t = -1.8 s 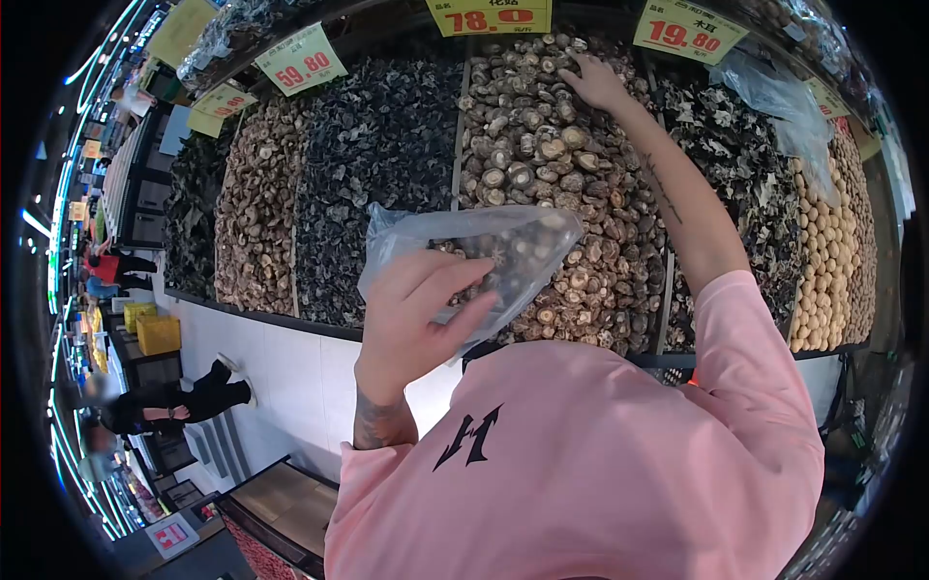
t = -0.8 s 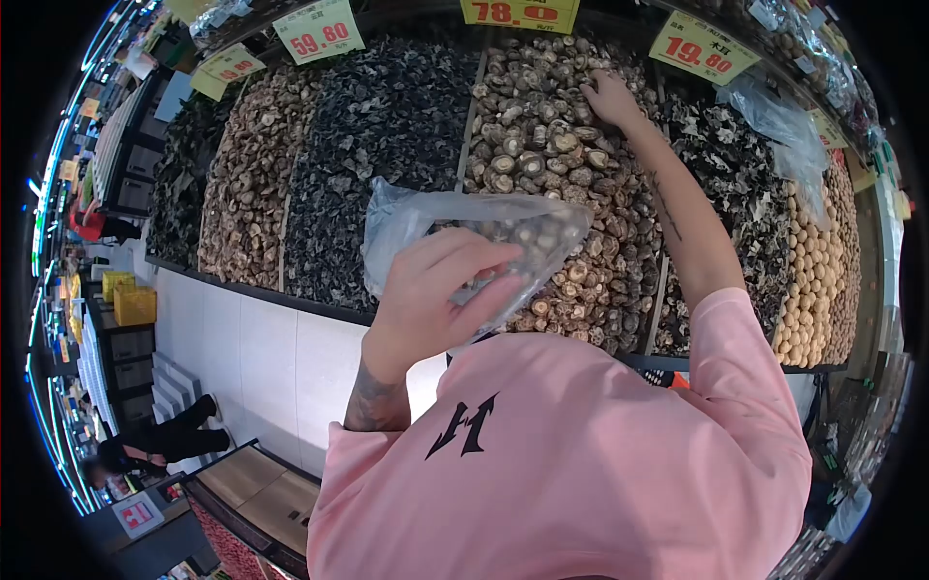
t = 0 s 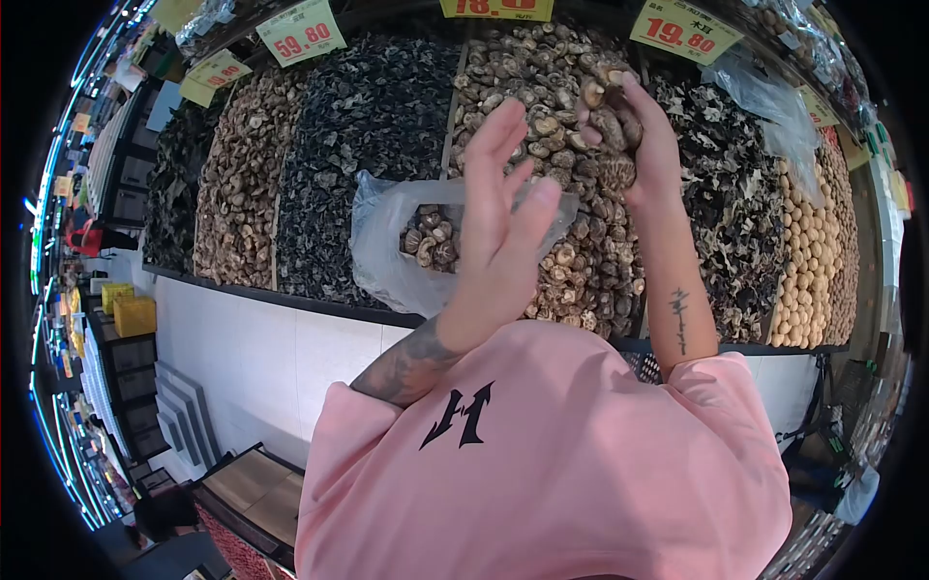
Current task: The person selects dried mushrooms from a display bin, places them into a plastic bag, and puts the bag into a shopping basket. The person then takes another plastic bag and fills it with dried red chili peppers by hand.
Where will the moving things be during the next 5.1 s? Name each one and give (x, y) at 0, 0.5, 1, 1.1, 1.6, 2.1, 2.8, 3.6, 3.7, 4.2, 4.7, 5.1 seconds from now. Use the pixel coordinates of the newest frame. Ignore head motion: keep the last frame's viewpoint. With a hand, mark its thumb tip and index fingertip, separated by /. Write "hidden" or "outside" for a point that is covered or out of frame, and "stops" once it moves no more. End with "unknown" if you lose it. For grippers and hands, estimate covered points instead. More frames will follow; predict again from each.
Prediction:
clear plastic bag of dried mushrooms: (453, 239) (453, 239) (453, 239) (453, 239) (453, 239) (453, 239) (519, 255) (457, 235) (457, 235) (457, 235) (495, 256) (485, 228)
handful of dried mushrooms: (611, 123) (600, 194) (625, 220) (632, 227) (650, 246) (642, 252) (621, 230) (598, 286) (597, 290) (579, 281) hidden hidden
small dried mushroom with orange underside: hidden hidden (602, 187) (606, 198) (614, 228) (605, 240) (488, 245) hidden hidden hidden hidden hidden
left hand: (545, 185)/(508, 107) (620, 224)/(587, 130) (599, 212)/(600, 152) (596, 222)/(599, 161) (609, 258)/(606, 185) (612, 265)/(605, 202) (496, 255)/(503, 222) (583, 291)/(601, 235) (582, 294)/(604, 240) (558, 285)/(586, 231) (415, 206)/(410, 198) (400, 189)/(399, 182)
right hand: (626, 80)/(596, 80) (620, 159)/(591, 148) (642, 169)/(611, 165) (648, 180)/(616, 175) (665, 225)/(642, 180) (653, 237)/(631, 193) (631, 197)/(605, 179) (607, 264)/(564, 264) (607, 272)/(566, 266) (587, 261)/(551, 253) (424, 242)/(440, 238) (491, 74)/(496, 48)

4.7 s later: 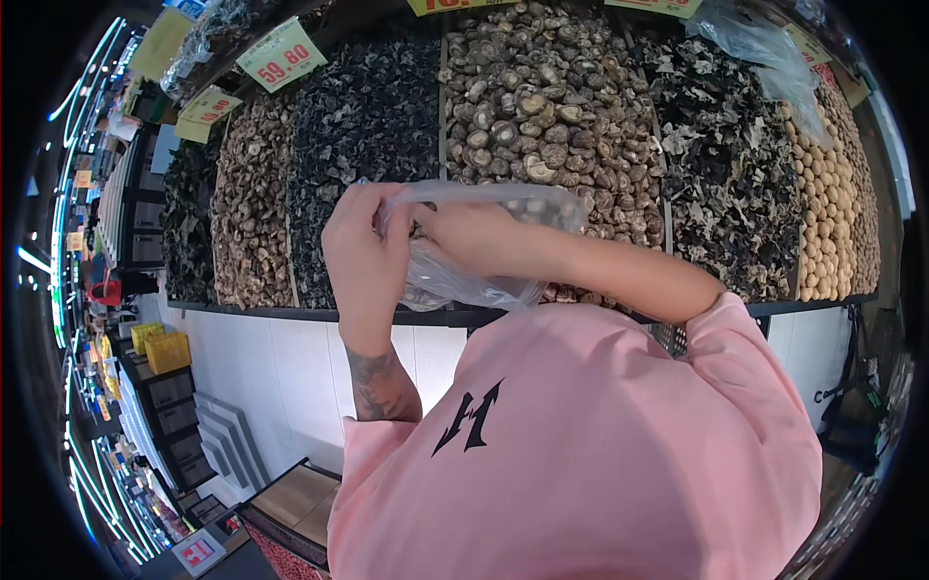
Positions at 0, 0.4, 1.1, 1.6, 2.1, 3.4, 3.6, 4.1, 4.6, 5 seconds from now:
clear plastic bag of dried mushrooms: (486, 239) (474, 214) (442, 214) (459, 211) (501, 250) (459, 230) (432, 254) (386, 288) (398, 225) (434, 231)
small handful of dried mushrooms: hidden hidden hidden (568, 79) (559, 184) hidden hidden hidden hidden hidden
dried mushroom with golden underside: hidden hidden hidden hidden hidden hidden hidden hidden (543, 203) (575, 233)
left hand: (404, 203)/(399, 196) (389, 189)/(387, 183) (404, 194)/(399, 181) (421, 182)/(414, 171) (538, 202)/(537, 150) (408, 192)/(409, 181) (410, 185)/(397, 169) (362, 212)/(361, 206) (545, 240)/(542, 170) (577, 266)/(574, 202)
right hand: (425, 237)/(441, 231) (466, 63)/(466, 36) (496, 63)/(495, 44) (569, 44)/(546, 55) (569, 145)/(527, 160) (615, 63)/(621, 51) (606, 62)/(608, 48) (611, 35)/(620, 30) (536, 203)/(535, 162) (584, 249)/(567, 176)

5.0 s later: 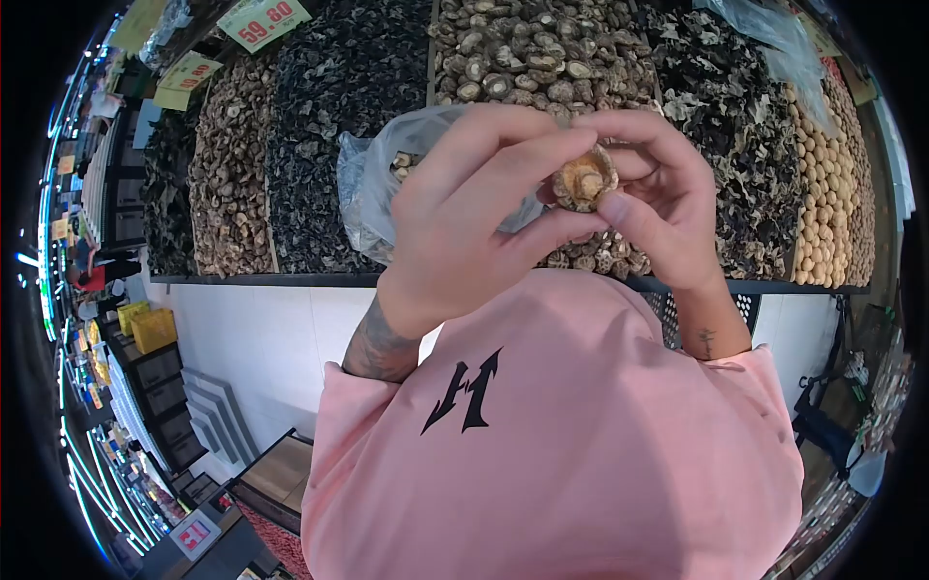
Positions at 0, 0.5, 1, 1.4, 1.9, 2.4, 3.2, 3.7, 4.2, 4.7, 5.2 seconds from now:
clear plastic bag of dried mushrooms: (418, 159) (421, 156) (424, 155) (420, 158) (408, 157) (437, 176) (436, 201) (428, 204) (433, 203) (422, 202) (423, 205)
dried mushroom with golden underside: (585, 178) (582, 179) (581, 168) (574, 163) (544, 168) hidden hidden hidden hidden hidden hidden
left hand: (586, 217)/(587, 140) (585, 219)/(582, 144) (586, 205)/(583, 139) (574, 197)/(570, 140) (558, 208)/(539, 139) (394, 156)/(347, 105) (376, 197)/(376, 175) (379, 198)/(380, 177) (383, 197)/(384, 176) (383, 193)/(378, 170) (387, 191)/(380, 176)
right hand: (595, 198)/(577, 115) (592, 192)/(569, 132) (602, 177)/(582, 145) (592, 174)/(578, 150) (558, 173)/(547, 147) (465, 172)/(459, 132) (515, 52)/(512, 29) (482, 41)/(475, 32) (478, 81)/(473, 66) (475, 70)/(480, 63) (483, 56)/(474, 55)

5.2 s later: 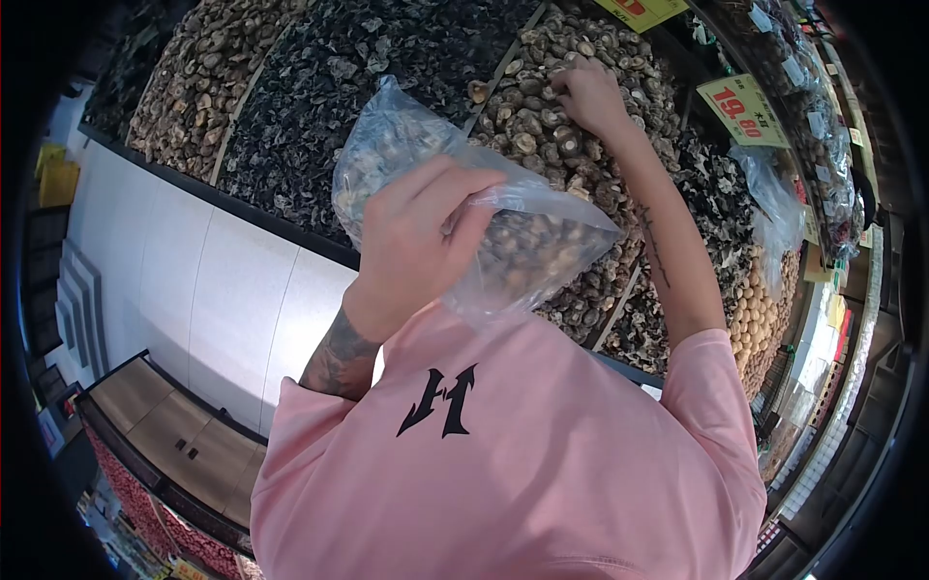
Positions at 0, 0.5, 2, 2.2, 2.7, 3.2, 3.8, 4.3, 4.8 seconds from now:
clear plastic bag of dried mushrooms: (525, 244) (535, 250) (574, 307) (578, 305) (568, 240) (560, 243) (576, 291) (576, 282) (587, 275)
dried mushroom with speckled cap: hidden hidden (630, 262) (623, 270) (618, 278) (620, 306) hidden hidden hidden
small brown dried mushroom: hidden hidden hidden hidden hidden hidden hidden (646, 135) (670, 224)
left hand: (484, 201)/(493, 183) (489, 203)/(505, 187) (624, 296)/(651, 244) (617, 305)/(644, 249) (612, 306)/(639, 263) (606, 343)/(624, 291) (512, 223)/(508, 218) (517, 235)/(515, 230) (549, 236)/(545, 231)
right hand: (568, 98)/(560, 90) (568, 102)/(561, 86) (633, 274)/(629, 273) (627, 280)/(621, 281) (616, 277)/(620, 292) (619, 307)/(621, 314) (635, 227)/(645, 217) (617, 156)/(624, 132) (653, 241)/(665, 212)

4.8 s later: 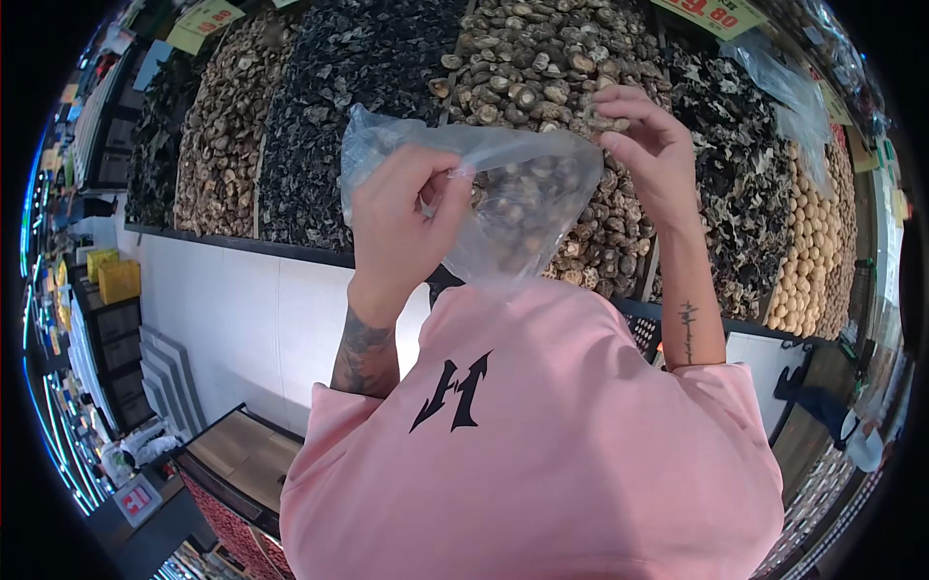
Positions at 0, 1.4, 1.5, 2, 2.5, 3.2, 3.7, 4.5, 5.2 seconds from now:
clear plastic bag of dried mushrooms: (517, 197) (551, 185) (551, 182) (553, 185) (561, 188) (649, 199) stops
handful of dried mushrooms: hidden hidden hidden hidden (611, 91) (599, 141) hidden hidden (595, 208)
left hand: (466, 175)/(458, 172) (458, 135)/(452, 136) (462, 132)/(453, 134) (487, 136)/(477, 136) (492, 143)/(482, 138) (571, 100)/(618, 98) (554, 123)/(590, 118) (556, 147)/(584, 140) (586, 165)/(604, 178)
right hand: (599, 144)/(598, 111) (615, 99)/(641, 83) (613, 97)/(635, 82) (599, 98)/(609, 92) (600, 92)/(613, 91) (593, 159)/(614, 122) (589, 164)/(585, 140) (564, 176)/(579, 139) (613, 196)/(614, 177)

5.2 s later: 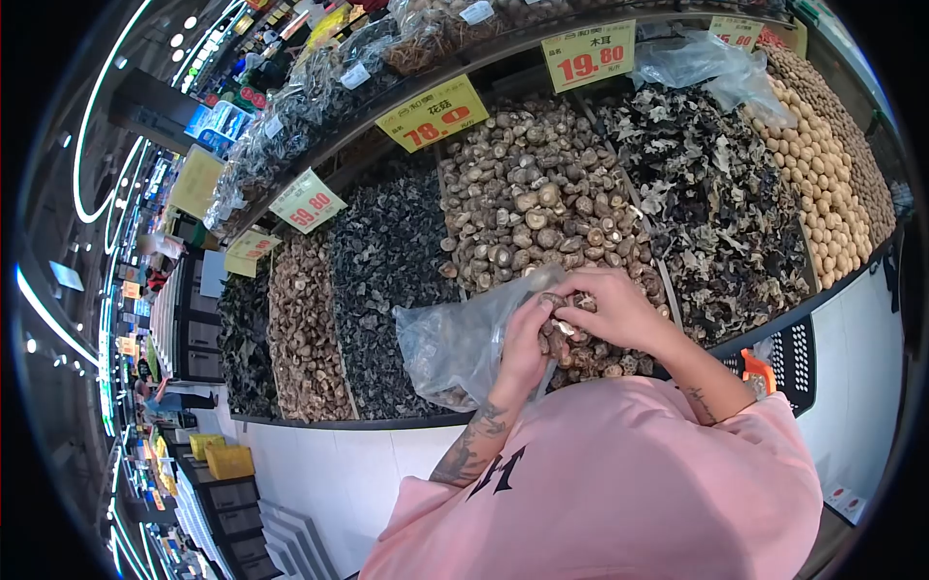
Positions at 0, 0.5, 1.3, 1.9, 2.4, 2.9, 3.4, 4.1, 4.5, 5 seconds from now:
handful of dried mushrooms: (560, 328) (557, 329) (561, 330) (531, 339) (527, 343) (543, 331) (544, 337) (541, 338) (537, 352) hidden
round dark dried mushroom with pale stem: hidden hidden hidden (552, 295) (548, 293) (544, 288) (559, 292) (551, 301) (544, 312) (552, 301)
left hand: (542, 300)/(564, 298) (541, 300)/(560, 298) (555, 306)/(569, 297) (523, 291)/(558, 292) (518, 291)/(553, 298) (537, 298)/(550, 307) (537, 293)/(560, 301) (527, 290)/(568, 306) (506, 294)/(571, 311) (570, 319)/(554, 299)
right hand: (563, 315)/(561, 299) (566, 308)/(564, 290) (567, 310)/(566, 291) (559, 319)/(548, 273) (556, 323)/(547, 281) (553, 314)/(538, 270) (556, 324)/(552, 278) (550, 325)/(537, 289) (539, 339)/(534, 296) (600, 246)/(559, 252)

